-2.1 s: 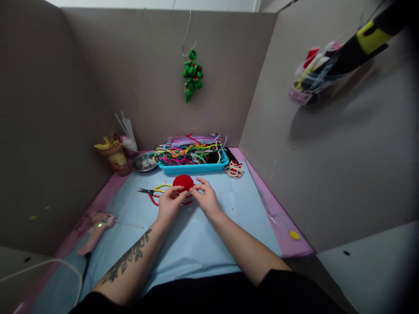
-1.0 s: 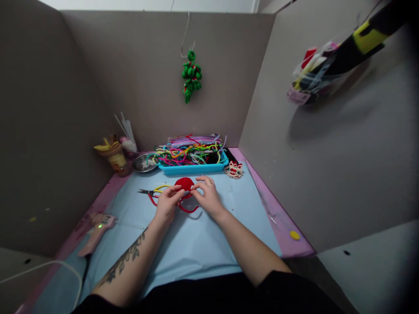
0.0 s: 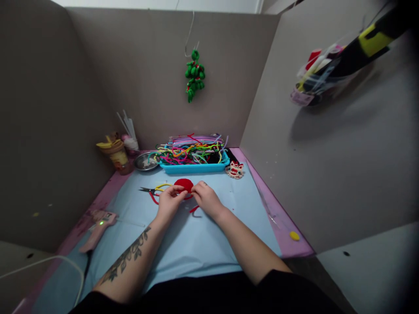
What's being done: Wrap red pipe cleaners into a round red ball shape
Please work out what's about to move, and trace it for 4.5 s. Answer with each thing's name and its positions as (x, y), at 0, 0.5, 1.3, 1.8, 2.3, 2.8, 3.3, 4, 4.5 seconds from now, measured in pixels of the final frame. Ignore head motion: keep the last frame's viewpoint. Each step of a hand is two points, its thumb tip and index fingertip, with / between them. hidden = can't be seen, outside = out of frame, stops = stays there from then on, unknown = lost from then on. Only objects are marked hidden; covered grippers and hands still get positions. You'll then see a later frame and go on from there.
red woven pipe cleaner ball: (184, 185) (185, 187) (187, 184) (187, 183) (188, 184) (186, 185) (183, 190) (183, 194) (181, 194)
left hand: (187, 192)/(183, 189) (187, 190)/(183, 189) (189, 193)/(185, 190) (187, 189)/(178, 183) (185, 188)/(177, 184) (182, 189)/(175, 185) (184, 193)/(185, 182) (187, 200)/(189, 187) (188, 200)/(188, 189)

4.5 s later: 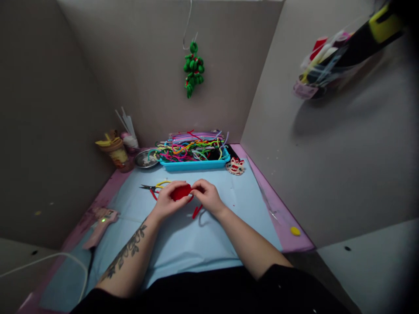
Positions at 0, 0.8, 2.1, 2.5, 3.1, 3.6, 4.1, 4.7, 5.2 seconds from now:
red woven pipe cleaner ball: (182, 191) (182, 192) (187, 183) (188, 182) (184, 184) (185, 183) (190, 180) (192, 178) (186, 180)
left hand: (189, 197)/(188, 186) (188, 200)/(188, 187) (186, 187)/(181, 180) (186, 186)/(178, 177) (186, 187)/(179, 179) (187, 187)/(179, 178) (175, 180)/(172, 177) (187, 188)/(179, 184) (185, 185)/(174, 179)
right hand: (191, 191)/(192, 190) (191, 189)/(193, 193) (193, 184)/(192, 190) (195, 184)/(193, 188) (194, 188)/(191, 189) (191, 186)/(191, 188) (198, 181)/(196, 185) (199, 181)/(197, 184) (189, 187)/(189, 190)

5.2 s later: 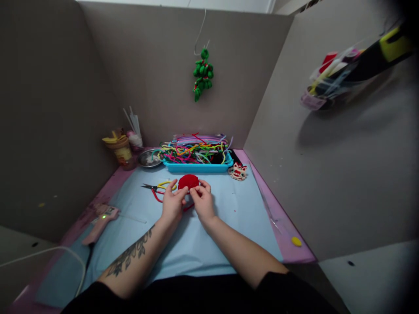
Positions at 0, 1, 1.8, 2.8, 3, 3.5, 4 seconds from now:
left hand: (188, 187)/(177, 180) (190, 188)/(184, 179) (191, 189)/(189, 184) (184, 184)/(181, 181) (182, 184)/(179, 181) (185, 185)/(183, 183) (187, 186)/(185, 184)
right hand: (192, 189)/(191, 191) (194, 189)/(193, 191) (194, 187)/(193, 190) (211, 183)/(209, 185) (215, 181)/(214, 183) (197, 187)/(196, 188) (195, 187)/(196, 187)

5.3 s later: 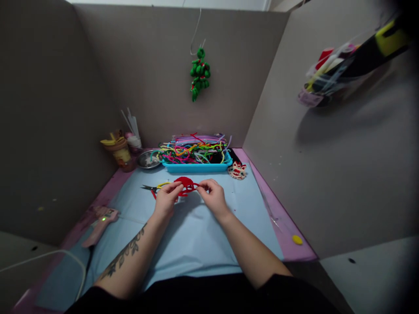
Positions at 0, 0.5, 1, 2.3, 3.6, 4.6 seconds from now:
left hand: (183, 186)/(182, 183) (184, 187)/(182, 184) (182, 186)/(181, 183) (188, 188)/(186, 185) (186, 187)/(190, 187) (186, 187)/(187, 182)
right hand: (199, 187)/(198, 186) (193, 189)/(194, 188) (185, 200)/(184, 204) (195, 189)/(191, 190) (194, 189)/(197, 188) (194, 191)/(193, 186)

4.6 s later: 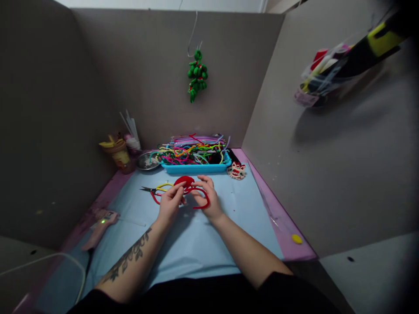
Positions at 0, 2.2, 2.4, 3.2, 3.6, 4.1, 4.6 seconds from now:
red woven pipe cleaner ball: (185, 182) (191, 182) stops
left hand: (184, 188)/(186, 184) (191, 192)/(181, 177) (188, 191)/(180, 177) (188, 194)/(185, 188) (179, 187)/(173, 181) (183, 188)/(180, 182) (189, 190)/(181, 182)

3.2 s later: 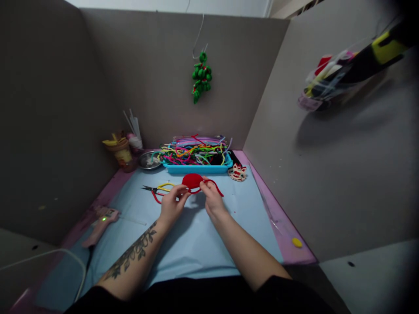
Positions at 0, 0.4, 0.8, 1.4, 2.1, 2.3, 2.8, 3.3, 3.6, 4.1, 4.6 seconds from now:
red woven pipe cleaner ball: (192, 181) (195, 182) (193, 182) (192, 183) (192, 185) (191, 184) (190, 185) (190, 184) (191, 182) (188, 193) (186, 194)
left hand: (189, 194)/(186, 188) (181, 187)/(175, 180) (184, 187)/(181, 182) (191, 190)/(183, 182) (189, 188)/(180, 183) (189, 188)/(180, 182) (187, 188)/(179, 184) (187, 187)/(179, 182) (188, 188)/(180, 181) (188, 193)/(189, 182) (189, 192)/(189, 183)
right hand: (202, 182)/(200, 185) (204, 181)/(203, 180) (201, 183)/(202, 184) (200, 184)/(202, 190) (194, 187)/(193, 189) (192, 188)/(193, 190) unknown

